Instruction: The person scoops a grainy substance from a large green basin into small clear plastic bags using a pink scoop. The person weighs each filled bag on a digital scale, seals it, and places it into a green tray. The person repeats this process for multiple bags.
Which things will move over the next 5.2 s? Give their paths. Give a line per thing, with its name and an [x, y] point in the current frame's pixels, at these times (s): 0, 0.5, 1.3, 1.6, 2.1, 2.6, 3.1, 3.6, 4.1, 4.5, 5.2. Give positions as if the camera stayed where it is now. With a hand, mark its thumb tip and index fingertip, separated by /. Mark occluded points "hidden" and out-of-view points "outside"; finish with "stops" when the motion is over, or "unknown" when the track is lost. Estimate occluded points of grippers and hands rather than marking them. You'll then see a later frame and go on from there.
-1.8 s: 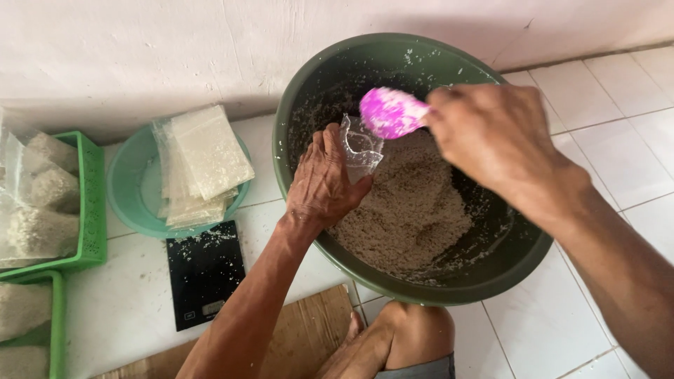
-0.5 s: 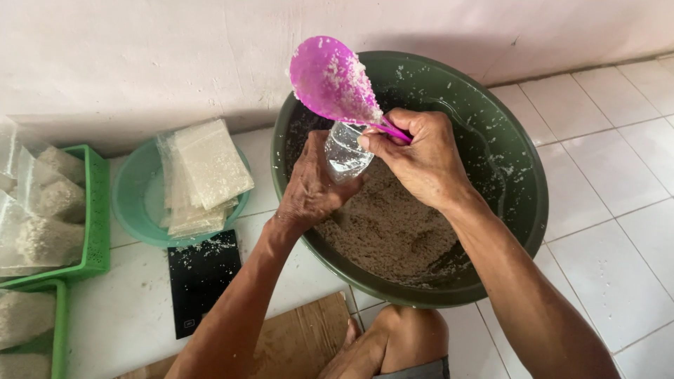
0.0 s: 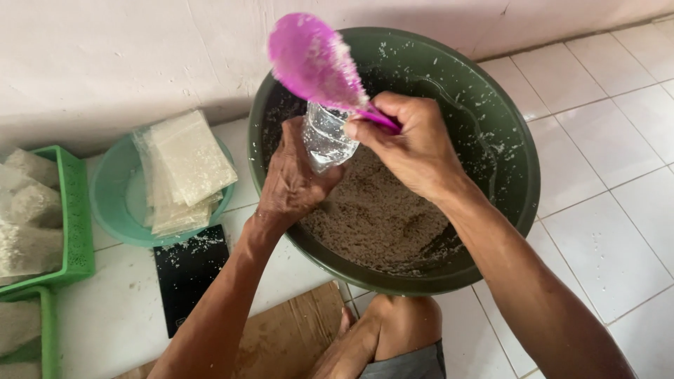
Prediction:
pink plastic scoop: [326, 74] [379, 166] [368, 196] [401, 156] [381, 107] [361, 116] [391, 142] [346, 200] [373, 174] [413, 99] [338, 140]
small clear zip bag: [329, 139] [330, 134] [331, 133] [335, 138] [341, 146] [335, 148] [336, 142] [336, 141] [335, 140] [339, 143] [334, 145]
left hand: [353, 168]/[318, 125] [354, 166]/[311, 130] [356, 162]/[307, 126] [355, 169]/[314, 132] [352, 178]/[316, 141] [349, 176]/[311, 143] [351, 172]/[311, 143] [349, 171]/[310, 142] [351, 171]/[310, 139] [351, 176]/[312, 143] [350, 174]/[309, 139]
right hand: [354, 131]/[359, 136] [402, 172]/[405, 173] [379, 192]/[384, 195] [427, 162]/[429, 169] [416, 98]/[426, 116] [393, 103]/[418, 124] [421, 154]/[421, 156] [355, 198]/[358, 200] [392, 178]/[390, 176] [461, 104]/[450, 98] [386, 147]/[358, 122]

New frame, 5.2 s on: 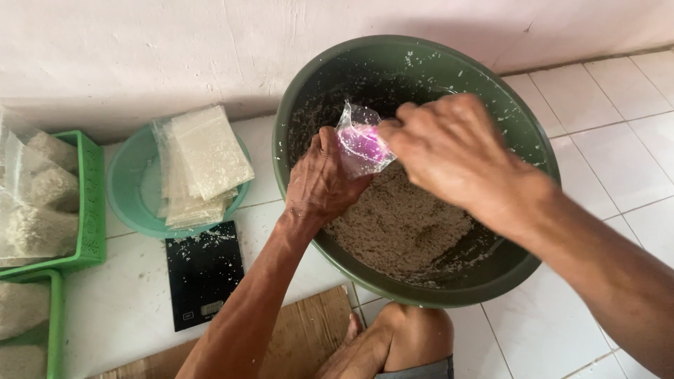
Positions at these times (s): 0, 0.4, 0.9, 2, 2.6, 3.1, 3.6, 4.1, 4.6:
pink plastic scoop: [370, 141] [443, 112] [391, 192] [443, 110] [369, 140] [435, 115] [391, 206] [389, 213] [430, 106]
right hand: [418, 151]/[391, 125] [479, 121]/[475, 112] [412, 187]/[420, 188] [486, 109]/[483, 112] [405, 131]/[409, 133] [470, 116]/[471, 120] [412, 200]/[416, 197] [404, 211]/[411, 212] [482, 104]/[480, 105]

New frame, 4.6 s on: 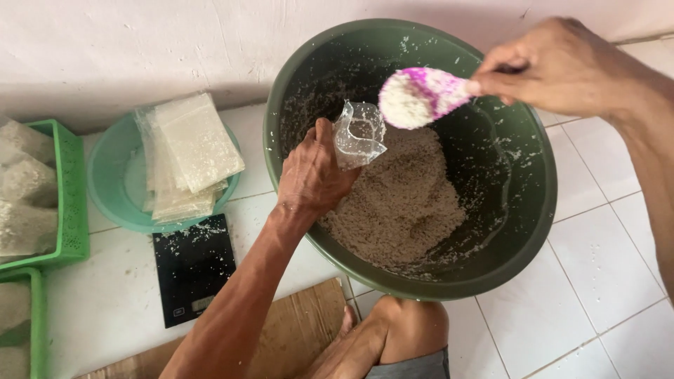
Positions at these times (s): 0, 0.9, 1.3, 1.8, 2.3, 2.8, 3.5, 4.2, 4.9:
pink plastic scoop: [430, 95] [412, 139] [379, 194] [383, 197] [388, 200] stops
small clear zip bag: [357, 139] [353, 136] [355, 138] [352, 137] [349, 137] [361, 171] [366, 178] [361, 177] [365, 173]
left hand: [362, 165]/[333, 137] [358, 166]/[329, 135] [359, 168]/[328, 134] [357, 170]/[328, 137] [362, 162]/[330, 137] [369, 171]/[343, 114] [354, 172]/[351, 126] [345, 161]/[335, 108] [347, 159]/[343, 122]
right hand: [483, 93]/[480, 94] [447, 155]/[449, 158] [386, 187]/[395, 189] [383, 192]/[384, 191] [362, 144]/[359, 140] [371, 154]/[378, 163] [378, 153]/[386, 161] [377, 159]/[385, 166] [382, 153]/[389, 159]

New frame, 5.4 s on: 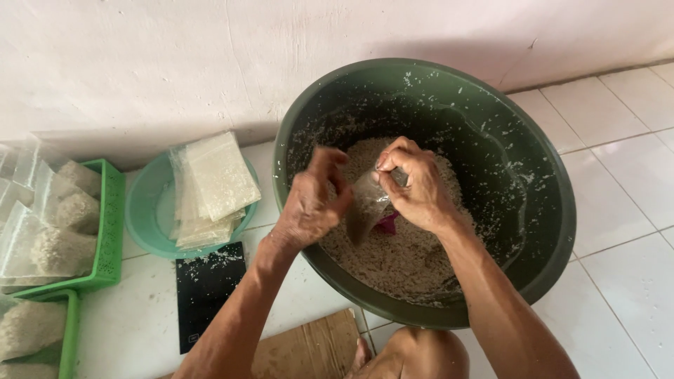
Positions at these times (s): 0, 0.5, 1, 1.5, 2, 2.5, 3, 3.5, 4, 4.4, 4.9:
small clear zip bag: [365, 203] [381, 191] [380, 189] [400, 194] [404, 218] [416, 211] [429, 208] [424, 209] [420, 227] [431, 180] [438, 178]
left hand: [352, 195]/[345, 158] [400, 227]/[377, 172] [405, 197]/[385, 167] [387, 207]/[368, 164] [396, 230]/[376, 182] [417, 249]/[402, 204] [432, 251]/[418, 198] [400, 221]/[389, 186] [390, 213]/[371, 160] [435, 274]/[415, 191] [448, 251]/[426, 166]
right hand: [379, 175]/[383, 181] [378, 172]/[384, 177] [418, 163]/[412, 157] [417, 183]/[423, 187] [426, 204]/[431, 208] [429, 198]/[435, 204] [442, 191]/[444, 196] [449, 191]/[451, 199] [449, 204]/[452, 215] [479, 151]/[475, 155] [498, 105]/[501, 121]

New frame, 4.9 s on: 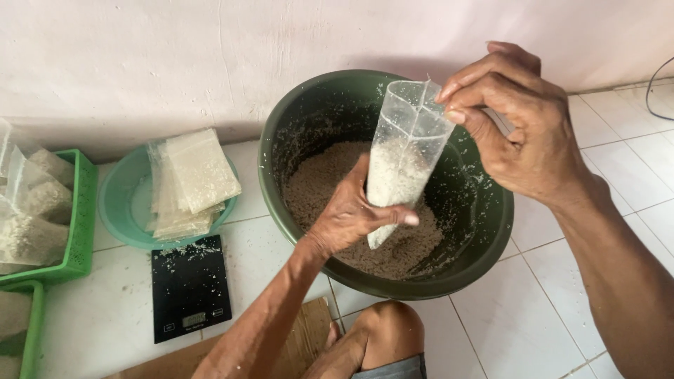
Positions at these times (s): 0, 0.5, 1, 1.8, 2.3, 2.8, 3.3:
small clear zip bag: [403, 163] [399, 166] [323, 226] [140, 264] [154, 263] [168, 256] [162, 259]
left hand: [411, 222]/[394, 157] [403, 240]/[375, 190] [315, 290]/[341, 212] [200, 282]/[133, 267] [199, 278]/[150, 272] [205, 268]/[161, 265] [202, 273]/[150, 266]
right hand: [447, 107]/[449, 118] [453, 102]/[454, 114] [361, 181]/[359, 181] [151, 265]/[160, 264] [160, 263]/[159, 268] [179, 251]/[178, 256] [176, 259]/[152, 244]

